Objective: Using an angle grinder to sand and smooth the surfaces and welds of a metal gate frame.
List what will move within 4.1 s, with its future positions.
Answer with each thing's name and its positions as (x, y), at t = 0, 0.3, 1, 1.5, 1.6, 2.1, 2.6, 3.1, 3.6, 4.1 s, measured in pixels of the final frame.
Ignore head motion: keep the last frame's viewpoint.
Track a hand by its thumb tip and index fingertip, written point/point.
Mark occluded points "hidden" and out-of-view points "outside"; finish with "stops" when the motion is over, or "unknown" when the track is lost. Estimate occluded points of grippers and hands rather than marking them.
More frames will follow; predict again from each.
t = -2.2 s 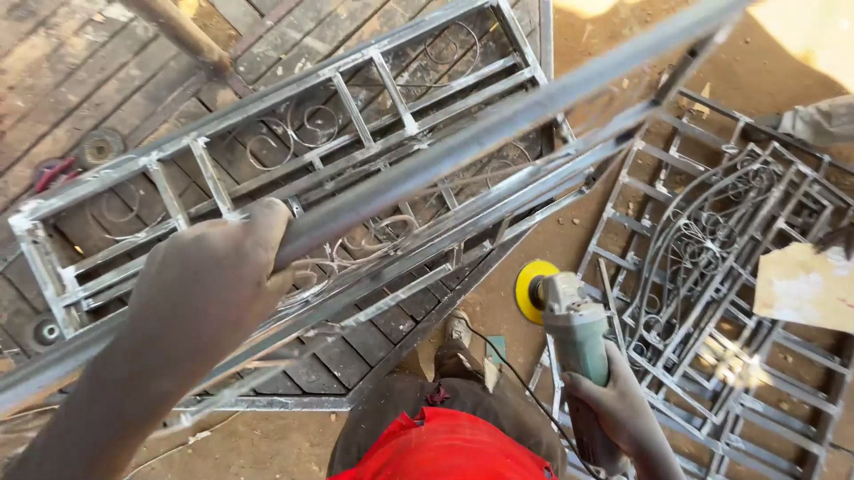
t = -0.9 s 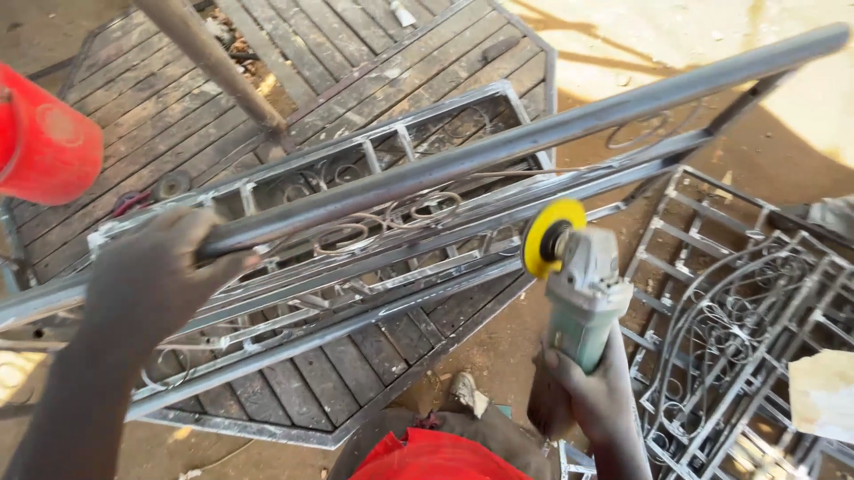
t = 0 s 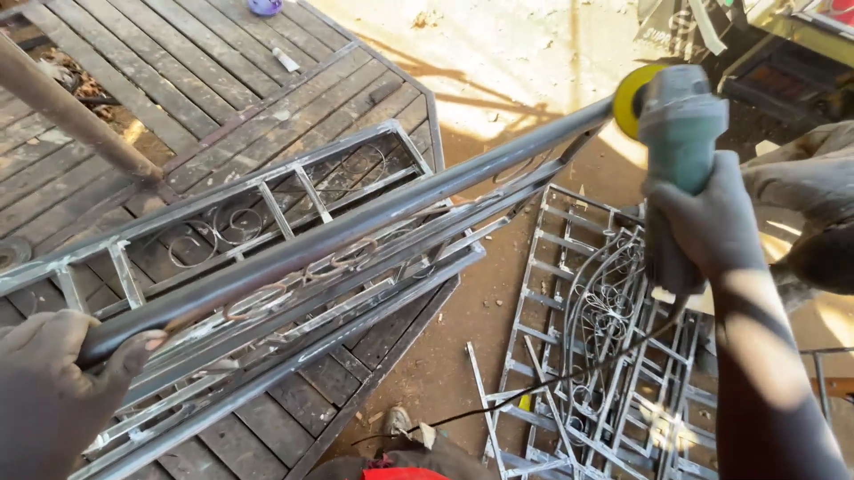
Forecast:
green angle grinder with yellow disc: (678, 149) (556, 206) (736, 163) (613, 188) (615, 210) (580, 196) (576, 184) (612, 176) (416, 232) (292, 305)
metal gate frame with scrollwork: (300, 304) (319, 306) (323, 298) (325, 288) (324, 270) (320, 266) (308, 260) (302, 265) (215, 326) (12, 451)
left hand: (150, 341)/(94, 367) (182, 353)/(130, 370) (174, 378)/(132, 385) (151, 355)/(100, 383) (147, 332)/(88, 344) (141, 327)/(85, 349) (122, 321)/(76, 326) (127, 325)/(65, 358) (172, 333)/(124, 314) outside
right hand: (650, 190)/(684, 170) (563, 276)/(588, 221) (711, 188)/(729, 179) (578, 233)/(608, 220) (586, 229)/(599, 225) (571, 194)/(569, 194) (560, 190)/(563, 191) (588, 188)/(601, 186) (408, 298)/(450, 263) (277, 364)/(336, 326)

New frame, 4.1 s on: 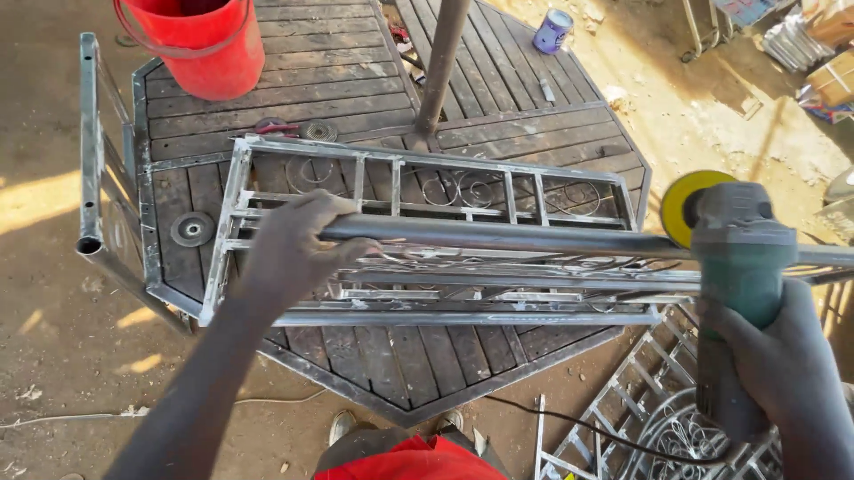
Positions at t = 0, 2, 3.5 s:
green angle grinder with yellow disc: (737, 273) outside outside
metal gate frame with scrollwork: (494, 267) (547, 315) (488, 333)
left hand: (373, 248)/(357, 217) (345, 333)/(318, 357) (331, 356)/(308, 381)
right hand: (703, 306)/(751, 303) outside outside

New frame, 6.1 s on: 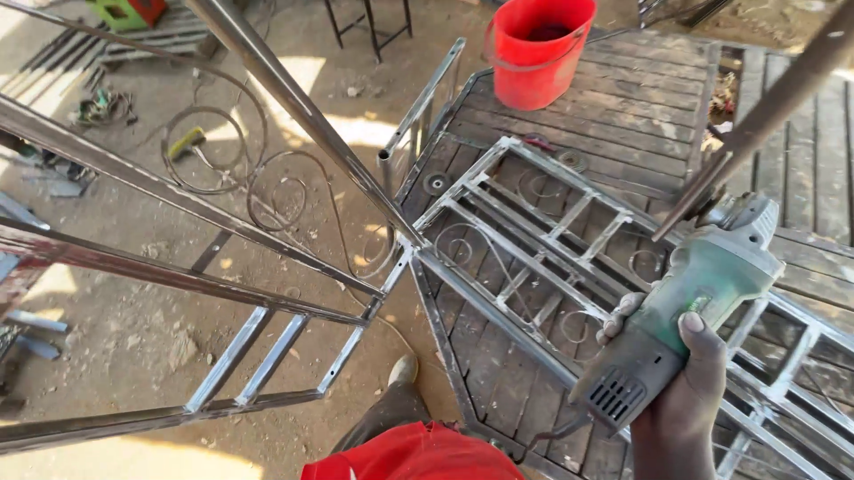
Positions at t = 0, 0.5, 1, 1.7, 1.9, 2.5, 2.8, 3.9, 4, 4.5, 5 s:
green angle grinder with yellow disc: (687, 304) (469, 179) (438, 177) (455, 214) (449, 211) (493, 265) (502, 277) (570, 406) (595, 434) (519, 347) (589, 395)
metal gate frame with scrollwork: hidden hidden (199, 92) (339, 126) (340, 105) (342, 105) (366, 111) (410, 115) stops
right hand: (686, 322)/(665, 275) (463, 179)/(472, 177) (427, 176)/(431, 184) (448, 210)/(446, 229) (436, 211)/(440, 223) (472, 267)/(476, 279) (486, 274)/(485, 284) (534, 409)/(560, 423) (558, 434)/(586, 452) (497, 380)/(524, 382) (552, 402)/(566, 408)

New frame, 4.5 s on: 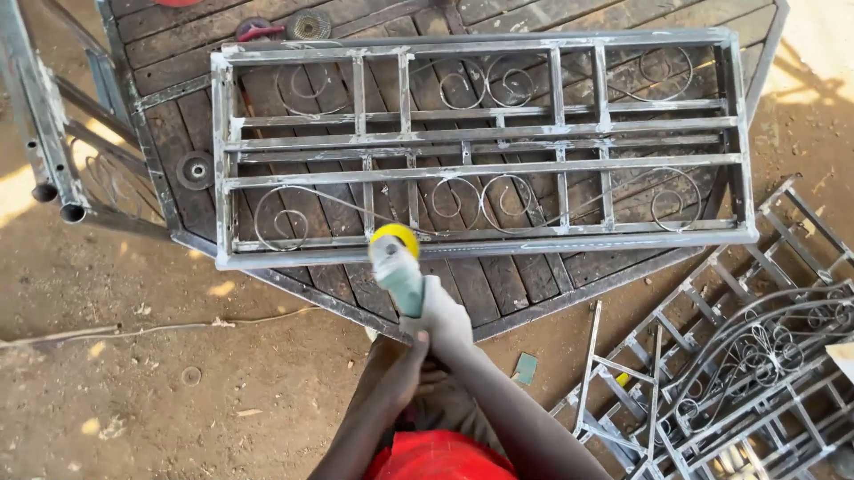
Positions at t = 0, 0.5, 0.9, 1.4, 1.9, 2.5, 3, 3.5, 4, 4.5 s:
green angle grinder with yellow disc: (400, 277) (481, 268) (376, 200) (219, 222) (199, 235) (201, 234) (208, 241) (209, 231) (194, 141) (203, 156)
left hand: (423, 332)/(441, 340) (468, 333)/(480, 338) (358, 240)/(384, 267) (234, 226)/(277, 256) (198, 213)/(252, 235) (211, 218)/(263, 243) (225, 218)/(270, 244) (222, 220)/(266, 246) (236, 208)/(258, 219) (299, 244)/(289, 238)
right hand: (407, 324)/(429, 301) (460, 302)/(474, 294) (363, 232)/(394, 223) (196, 241)/(244, 229) (215, 251)/(232, 228) (192, 245)/(232, 228) (219, 248)/(224, 234) (220, 242)/(237, 230) (215, 176)/(225, 148) (214, 170)/(227, 146)

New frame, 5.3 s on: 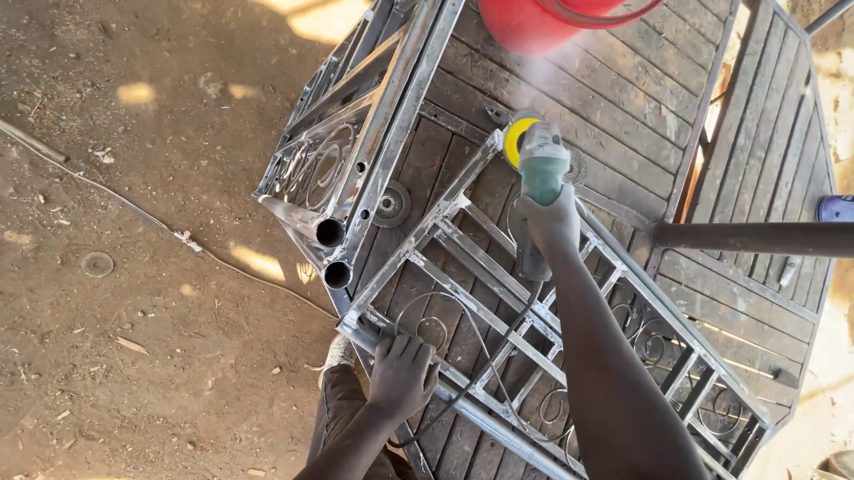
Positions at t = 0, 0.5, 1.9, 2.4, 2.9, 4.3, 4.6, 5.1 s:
green angle grinder with yellow disc: (540, 173) (531, 169) (664, 403) outside (518, 441) outside outside outside
metal gate frame with scrollwork: (547, 327) (547, 327) (573, 346) (536, 396) (514, 402) stops
left hand: (437, 364)/(428, 359) (435, 366)/(427, 360) (461, 407)/(467, 391) (407, 444)/(421, 438) (487, 473)/outside outside outside outside
right hand: (525, 204)/(545, 197) (515, 201)/(539, 188) (659, 395)/(647, 395) outside outside/(509, 463) outside outside outside

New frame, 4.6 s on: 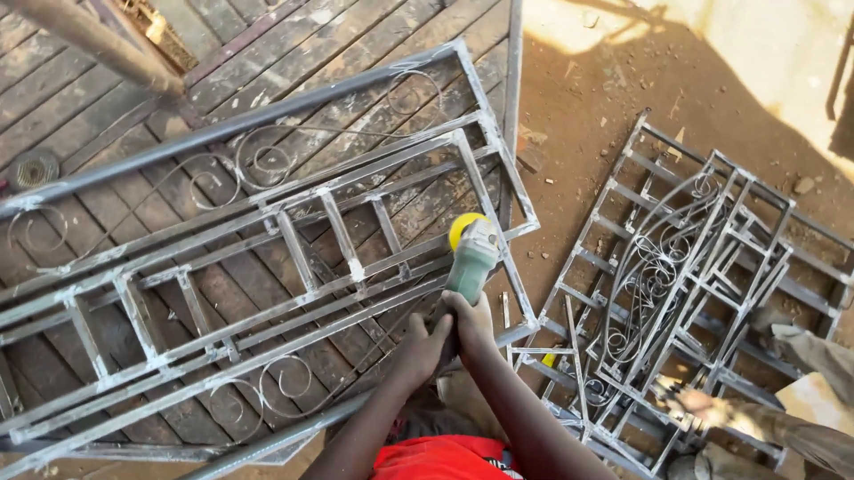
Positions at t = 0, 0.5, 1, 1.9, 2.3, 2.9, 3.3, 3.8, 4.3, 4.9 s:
green angle grinder with yellow disc: (470, 267) (463, 261) (502, 269) (466, 280) (379, 319) (362, 333) (362, 319) (370, 318) (362, 339) (373, 326)
left hand: (450, 314)/(426, 320) (450, 305)/(441, 313) (473, 306)/(485, 314) (464, 320)/(473, 330) (398, 372)/(418, 365) (376, 373)/(400, 370) (377, 357)/(402, 358) (386, 357)/(412, 361) (376, 383)/(407, 384) (388, 369)/(414, 368)
right hand: (440, 295)/(453, 294) (449, 293)/(455, 288) (474, 297)/(488, 293) (437, 322)/(464, 315) (380, 368)/(394, 349) (362, 369)/(375, 356) (367, 356)/(374, 346) (370, 360)/(380, 349) (366, 379)/(378, 373) (376, 365)/(390, 349)

